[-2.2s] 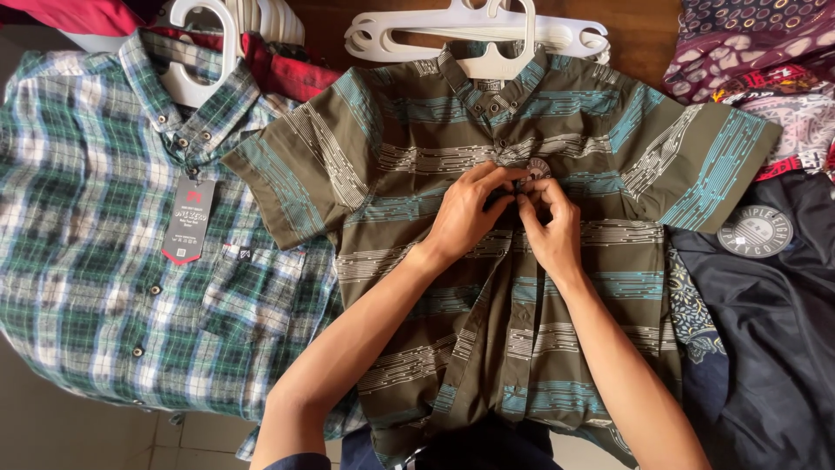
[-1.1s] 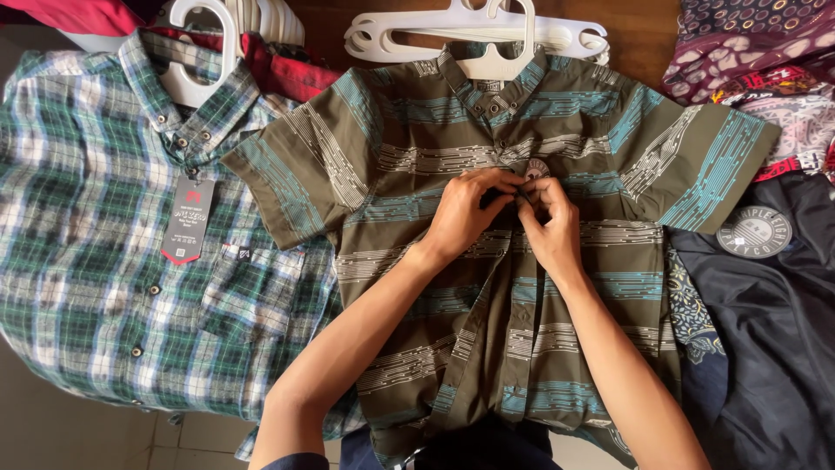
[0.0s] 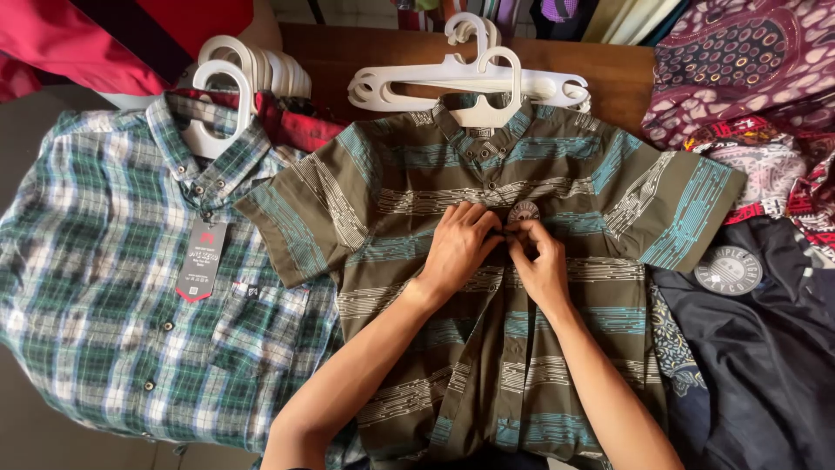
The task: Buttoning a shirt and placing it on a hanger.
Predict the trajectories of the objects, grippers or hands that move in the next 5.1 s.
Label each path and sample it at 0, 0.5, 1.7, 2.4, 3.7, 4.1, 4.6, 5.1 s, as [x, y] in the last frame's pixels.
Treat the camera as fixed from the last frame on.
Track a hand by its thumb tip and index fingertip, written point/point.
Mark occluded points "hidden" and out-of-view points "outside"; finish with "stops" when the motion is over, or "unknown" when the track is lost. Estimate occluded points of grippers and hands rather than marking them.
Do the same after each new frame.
right hand: [513, 242]/[506, 230] [512, 244]/[507, 228] [511, 234]/[511, 221] [510, 236]/[510, 223] [511, 226]/[506, 218] [510, 227]/[506, 219] [506, 227]/[503, 218] [507, 234]/[508, 222]

